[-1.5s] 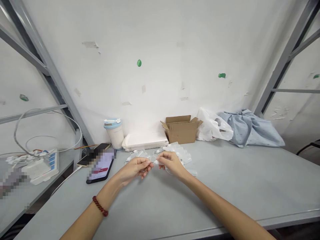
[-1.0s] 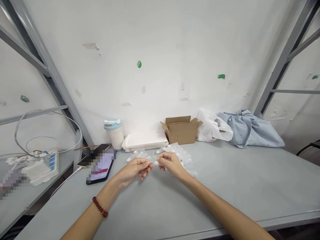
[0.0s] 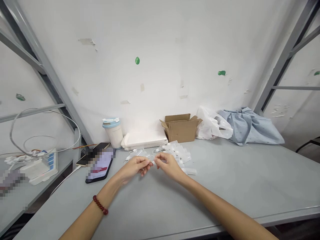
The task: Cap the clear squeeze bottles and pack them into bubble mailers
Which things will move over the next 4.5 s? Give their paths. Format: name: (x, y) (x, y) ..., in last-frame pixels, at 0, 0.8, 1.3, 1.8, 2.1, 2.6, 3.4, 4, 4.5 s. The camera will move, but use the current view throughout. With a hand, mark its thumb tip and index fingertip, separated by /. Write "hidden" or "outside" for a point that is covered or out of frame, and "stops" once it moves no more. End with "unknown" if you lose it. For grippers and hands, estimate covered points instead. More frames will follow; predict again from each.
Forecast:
clear squeeze bottle with white cap: (155, 162) (154, 161) (155, 162) (156, 164) (159, 167) (143, 158) (144, 158) hidden hidden
clear squeeze bottle with white cap: hidden hidden hidden hidden hidden hidden (167, 156) (162, 153) (160, 157)
left hand: (152, 160)/(151, 168) (153, 160)/(148, 167) (153, 160)/(149, 166) (154, 163)/(152, 169) (157, 168)/(155, 175) (135, 152)/(133, 159) (139, 153)/(139, 158) (150, 158)/(151, 154) (153, 157)/(151, 162)
right hand: (156, 160)/(155, 164) (152, 160)/(153, 163) (154, 158)/(154, 162) (156, 158)/(154, 156) (156, 159)/(155, 157) (165, 155)/(162, 153) (168, 159)/(163, 155) (163, 152)/(160, 154) (160, 152)/(162, 159)

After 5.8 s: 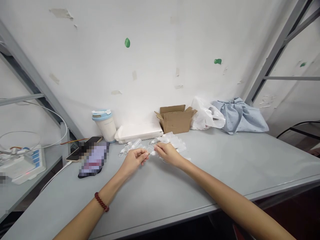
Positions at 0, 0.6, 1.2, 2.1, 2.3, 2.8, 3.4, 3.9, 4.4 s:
clear squeeze bottle with white cap: (154, 153) (154, 151) (155, 153) (139, 151) (140, 150) (140, 150) hidden hidden hidden
clear squeeze bottle with white cap: hidden hidden hidden (170, 157) (170, 157) (165, 156) (162, 156) (158, 153) (159, 149)
left hand: (150, 153)/(149, 156) (149, 151)/(149, 155) (151, 153)/(149, 159) (132, 149)/(131, 153) (130, 149)/(129, 154) (136, 149)/(132, 156) (152, 157)/(153, 143) (149, 151)/(151, 146) (148, 153)/(148, 155)
right hand: (155, 146)/(159, 154) (155, 145)/(157, 151) (156, 146)/(156, 153) (162, 143)/(163, 146) (165, 146)/(164, 149) (167, 158)/(166, 161) (157, 148)/(158, 153) (154, 153)/(156, 159) (155, 148)/(161, 155)

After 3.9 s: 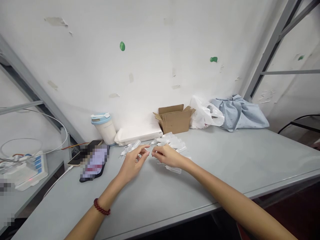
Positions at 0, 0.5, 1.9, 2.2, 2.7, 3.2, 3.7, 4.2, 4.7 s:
clear squeeze bottle with white cap: (158, 154) (158, 150) (156, 152) (156, 153) (156, 156) (157, 151) (155, 154) (148, 155) (142, 155)
left hand: (148, 152)/(150, 148) (147, 154)/(148, 156) (150, 156)/(152, 159) (151, 156)/(152, 159) (152, 161)/(155, 165) (151, 157)/(152, 160) (152, 154)/(152, 163) (140, 154)/(137, 162) (134, 159)/(130, 167)
right hand: (154, 154)/(156, 160) (155, 149)/(161, 156) (153, 151)/(155, 155) (153, 153)/(155, 155) (155, 153)/(153, 151) (156, 149)/(154, 148) (154, 148)/(156, 153) (159, 146)/(161, 148) (174, 174)/(179, 168)

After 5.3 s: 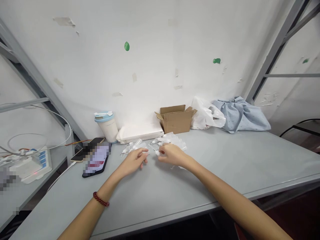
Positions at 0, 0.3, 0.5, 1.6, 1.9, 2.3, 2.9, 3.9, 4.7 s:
clear squeeze bottle with white cap: (160, 154) (159, 153) (158, 153) (156, 149) (154, 150) (154, 152) (154, 153) (153, 155) (138, 143)
left hand: (148, 153)/(150, 152) (147, 148)/(148, 152) (148, 152)/(146, 159) (148, 150)/(143, 159) (147, 148)/(143, 157) (147, 149)/(144, 157) (150, 152)/(149, 159) (150, 152)/(147, 160) (128, 145)/(129, 148)
right hand: (160, 158)/(163, 157) (160, 156)/(160, 154) (159, 155)/(159, 152) (158, 151)/(156, 148) (156, 153)/(154, 148) (155, 154)/(154, 150) (156, 156)/(157, 157) (154, 158)/(155, 159) (165, 144)/(160, 142)

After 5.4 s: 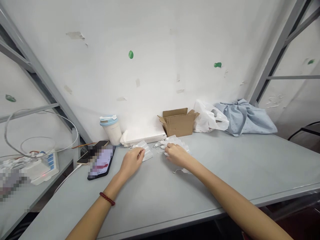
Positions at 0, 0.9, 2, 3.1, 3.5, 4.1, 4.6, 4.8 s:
clear squeeze bottle with white cap: (168, 154) (161, 153) (160, 152) (160, 153) (159, 154) (161, 149) (160, 155) (159, 156)
left hand: (144, 151)/(146, 154) (151, 154)/(151, 149) (152, 152)/(154, 157) (151, 152)/(153, 157) (152, 154)/(153, 159) (152, 153)/(153, 151) (154, 155)/(154, 161) (151, 160)/(150, 166)
right hand: (170, 157)/(167, 155) (161, 156)/(160, 154) (162, 154)/(158, 153) (162, 154)/(158, 152) (161, 157)/(157, 155) (162, 153)/(159, 151) (162, 158)/(158, 155) (163, 160)/(157, 152)

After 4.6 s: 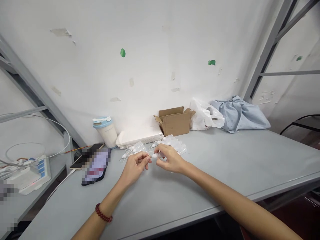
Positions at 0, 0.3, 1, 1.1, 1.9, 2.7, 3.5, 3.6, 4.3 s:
clear squeeze bottle with white cap: (158, 155) (156, 157) (145, 161) (145, 161) hidden hidden hidden hidden hidden
clear squeeze bottle with white cap: (183, 171) (183, 171) (189, 173) (188, 172) (158, 155) (155, 155) (156, 156) (156, 156) (156, 163)
left hand: (151, 156)/(151, 162) (148, 162)/(148, 167) (133, 168)/(133, 171) (133, 165)/(133, 169) (148, 158)/(150, 159) (150, 156)/(149, 164) (150, 157)/(148, 166) (150, 158)/(148, 166) (153, 166)/(151, 174)
right hand: (159, 159)/(155, 156) (160, 161)/(154, 153) (190, 180)/(187, 170) (190, 178)/(189, 173) (160, 160)/(159, 160) (155, 152)/(154, 157) (155, 153)/(157, 159) (155, 154)/(157, 159) (155, 162)/(157, 168)

